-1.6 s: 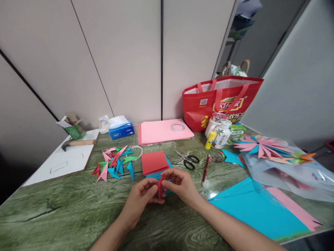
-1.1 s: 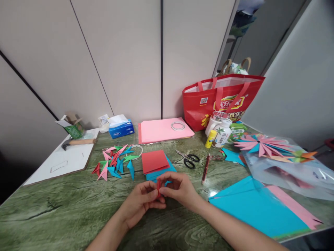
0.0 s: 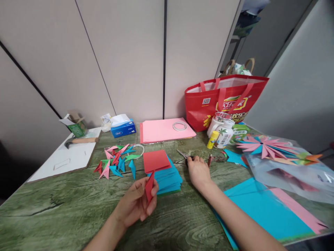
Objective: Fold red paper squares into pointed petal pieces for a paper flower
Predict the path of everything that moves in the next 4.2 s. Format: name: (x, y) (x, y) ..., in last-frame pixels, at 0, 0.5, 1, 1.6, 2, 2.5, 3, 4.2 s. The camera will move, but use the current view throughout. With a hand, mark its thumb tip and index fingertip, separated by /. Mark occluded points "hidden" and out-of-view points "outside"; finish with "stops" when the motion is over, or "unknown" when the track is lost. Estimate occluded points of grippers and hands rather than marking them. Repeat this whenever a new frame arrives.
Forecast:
folded red paper petal: (149, 187) (149, 180) (145, 179) (146, 180) (147, 180) (146, 178) (148, 180) (149, 180)
black-handled scissors: (186, 158) (174, 160) (159, 181) stops
left hand: (147, 184)/(154, 187) (151, 180)/(150, 178) (143, 179)/(146, 176) (145, 179)/(146, 177) (145, 180)/(144, 177) (146, 180)/(145, 176) (147, 180)/(147, 177) (150, 181)/(149, 179)
right hand: (194, 163)/(190, 162) (175, 166)/(173, 152) (170, 186)/(157, 175) stops

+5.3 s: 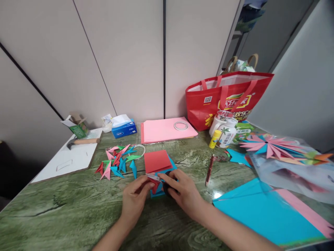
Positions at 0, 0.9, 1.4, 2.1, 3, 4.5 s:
folded red paper petal: (154, 184) (148, 183) (151, 176) (114, 173) (118, 182) (118, 182)
black-handled scissors: (162, 181) (179, 161) (184, 160) (187, 163) stops
red paper square: (158, 160) (158, 160) (158, 160) (157, 162) (159, 177) (161, 187)
left hand: (153, 183)/(156, 183) (150, 177)/(148, 179) (152, 178)/(149, 171) (120, 165)/(112, 156) (155, 183)/(153, 171) (156, 183)/(153, 174)
right hand: (172, 186)/(158, 175) (183, 167)/(182, 158) (188, 165)/(187, 159) (180, 174)/(165, 168) (176, 175)/(169, 179) (160, 198)/(165, 170)

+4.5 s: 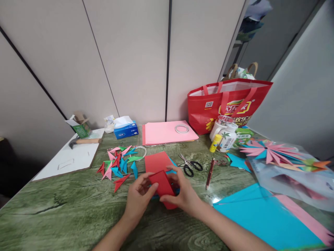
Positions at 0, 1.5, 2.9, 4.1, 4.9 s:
left hand: (158, 184)/(155, 175) (155, 182)/(155, 176) (152, 179)/(154, 180) (160, 189)/(156, 179) (159, 187)/(157, 184)
right hand: (161, 199)/(166, 171) (163, 195)/(164, 193) (162, 194)/(164, 195) (164, 191)/(167, 197) (164, 192)/(166, 195)

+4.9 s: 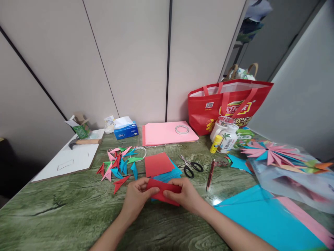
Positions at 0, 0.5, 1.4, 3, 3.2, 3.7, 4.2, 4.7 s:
red paper square: (163, 191) (163, 191) (164, 188) (161, 184) (162, 185) (158, 182) (156, 178) (168, 207)
left hand: (160, 189)/(158, 185) (159, 187)/(157, 187) (157, 185)/(155, 187) (155, 182)/(150, 186) (158, 184)/(151, 188) (152, 179)/(147, 182) (147, 176)/(143, 179) (161, 192)/(161, 185)
right hand: (164, 193)/(166, 197) (164, 193)/(166, 197) (162, 196)/(167, 176) (163, 192)/(166, 182) (165, 193)/(168, 181) (167, 192)/(167, 174) unknown

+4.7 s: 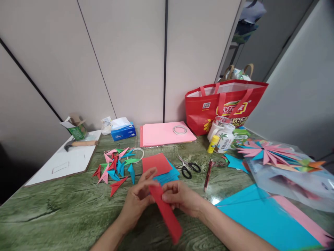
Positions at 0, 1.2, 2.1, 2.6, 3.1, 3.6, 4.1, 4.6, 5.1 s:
red paper square: (164, 209) (158, 194) (158, 200) (157, 199) (158, 193) (158, 195) (158, 197) (159, 192) (159, 189)
left hand: (158, 195)/(158, 187) (159, 189)/(160, 199) (159, 194)/(160, 205) (158, 191)/(158, 199) (158, 187)/(157, 196) (159, 189)/(157, 199) (160, 192)/(156, 199) (157, 189)/(156, 193) (155, 187)/(152, 189)
right hand: (163, 199)/(160, 196) (165, 183)/(168, 187) (164, 200)/(163, 186) (168, 188)/(164, 181) (161, 194)/(163, 180) (163, 196)/(161, 180) (170, 176)/(169, 170) (168, 178)/(167, 178) (168, 179)/(166, 176)

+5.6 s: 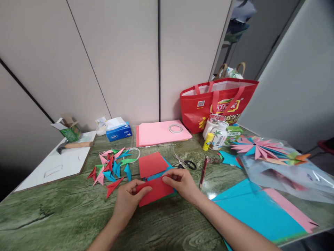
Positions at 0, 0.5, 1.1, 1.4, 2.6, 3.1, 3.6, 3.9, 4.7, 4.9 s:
red paper square: (155, 190) (154, 187) (151, 180) (157, 188) (156, 189) (156, 190) (159, 201) (159, 199) (159, 203) (159, 203)
left hand: (151, 187)/(148, 189) (146, 182)/(145, 183) (148, 182)/(147, 184) (152, 186)/(149, 187) (152, 190)/(155, 180) (148, 189)/(158, 181) (156, 192)/(156, 179) (159, 196)/(157, 187) (158, 194)/(158, 193) (158, 195)/(157, 194)
right hand: (163, 179)/(162, 181) (163, 179)/(162, 181) (160, 184)/(161, 184) (164, 180)/(163, 187) (161, 184)/(158, 183) (168, 167)/(162, 169) (160, 187)/(160, 172) (159, 187)/(160, 178) (159, 188)/(163, 181) (159, 188)/(164, 182)

